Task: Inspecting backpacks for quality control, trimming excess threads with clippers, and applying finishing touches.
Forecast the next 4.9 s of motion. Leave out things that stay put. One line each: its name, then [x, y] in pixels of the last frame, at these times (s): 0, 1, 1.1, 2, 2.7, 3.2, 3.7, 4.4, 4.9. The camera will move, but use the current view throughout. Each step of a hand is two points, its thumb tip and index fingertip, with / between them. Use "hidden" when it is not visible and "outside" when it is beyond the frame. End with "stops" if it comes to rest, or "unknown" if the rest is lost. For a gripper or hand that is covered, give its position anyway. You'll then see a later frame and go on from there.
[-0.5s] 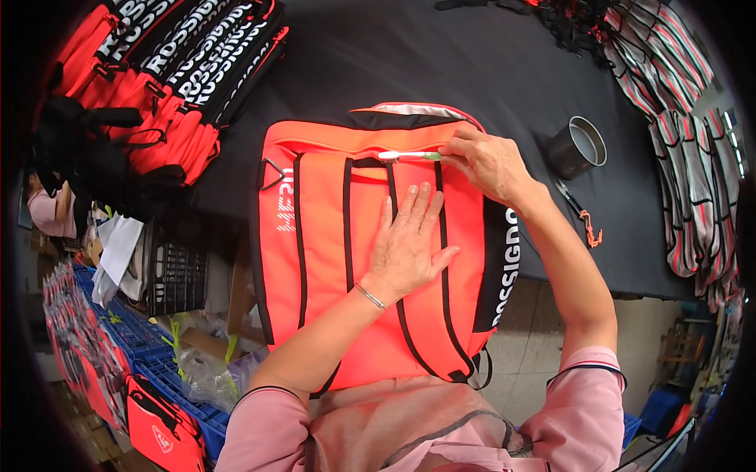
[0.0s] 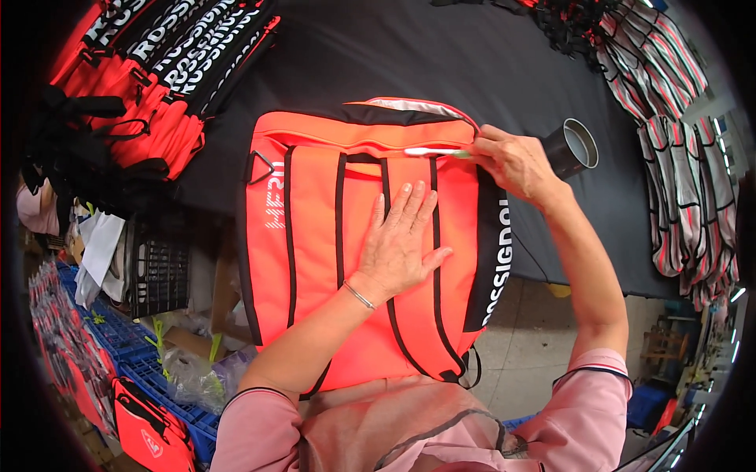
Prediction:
neon orange Rossignol backpack: [366, 250] [364, 252] [364, 250] [366, 244] [371, 243] [375, 254] [372, 264] [365, 267] [371, 262]
green and white toothbrush: [442, 152] [384, 149] [376, 149] [390, 153] [329, 143] [462, 148] [591, 222] [585, 210] [585, 210]
left hand: [447, 249]/[432, 190] [349, 229]/[339, 185] [349, 230]/[339, 185] [351, 231]/[341, 187] [353, 228]/[342, 185] [347, 226]/[342, 181] [323, 227]/[325, 190] [258, 295]/[238, 266] [284, 340]/[303, 319]
right hand: [481, 156]/[482, 153] [422, 154]/[424, 146] [409, 154]/[411, 146] [417, 157]/[425, 153] [368, 148]/[368, 142] [498, 166]/[500, 159] [597, 245]/[597, 239] [566, 243]/[565, 231] [280, 292]/[283, 263]

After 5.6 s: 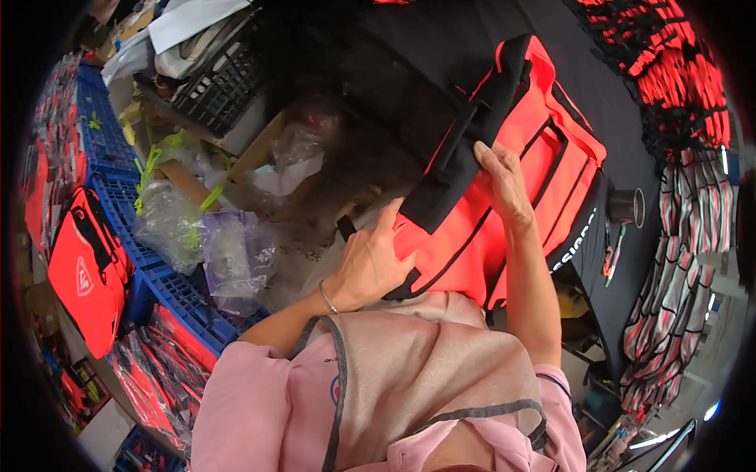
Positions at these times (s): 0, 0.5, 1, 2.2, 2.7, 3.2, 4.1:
neon orange Rossignol backpack: [508, 189] [522, 195] [519, 183] [673, 110] [572, 72] [501, 95] hidden
left hand: [413, 253]/[400, 200] [411, 270]/[409, 208] [414, 258]/[406, 198] outside outside [374, 83]/[366, 68] unknown
right hand: [475, 143]/[471, 162] [503, 174]/[510, 197] [520, 172]/[516, 192] [722, 268]/[718, 259] [644, 153]/[637, 164] [563, 148]/[565, 152] [699, 136]/[694, 128]

